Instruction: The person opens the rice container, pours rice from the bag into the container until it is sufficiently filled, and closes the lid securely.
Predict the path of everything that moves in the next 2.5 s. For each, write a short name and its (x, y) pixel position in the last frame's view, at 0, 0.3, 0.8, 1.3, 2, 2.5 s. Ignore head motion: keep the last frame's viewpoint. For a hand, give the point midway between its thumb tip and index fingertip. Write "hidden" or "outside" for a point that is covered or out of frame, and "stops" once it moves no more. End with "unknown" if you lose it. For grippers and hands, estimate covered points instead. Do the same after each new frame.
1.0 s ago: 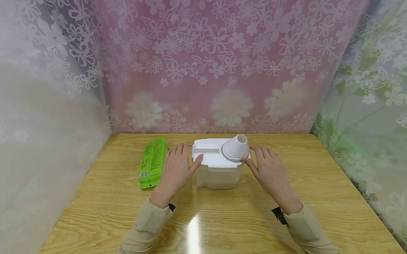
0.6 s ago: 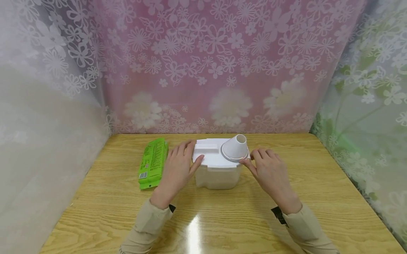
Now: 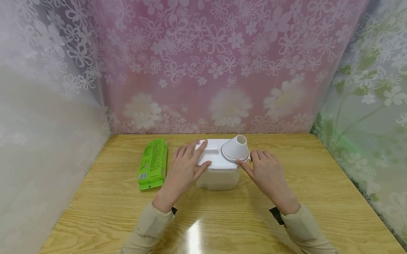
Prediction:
right hand: (250, 163) (249, 163) (249, 163) (248, 163) (242, 156) unknown

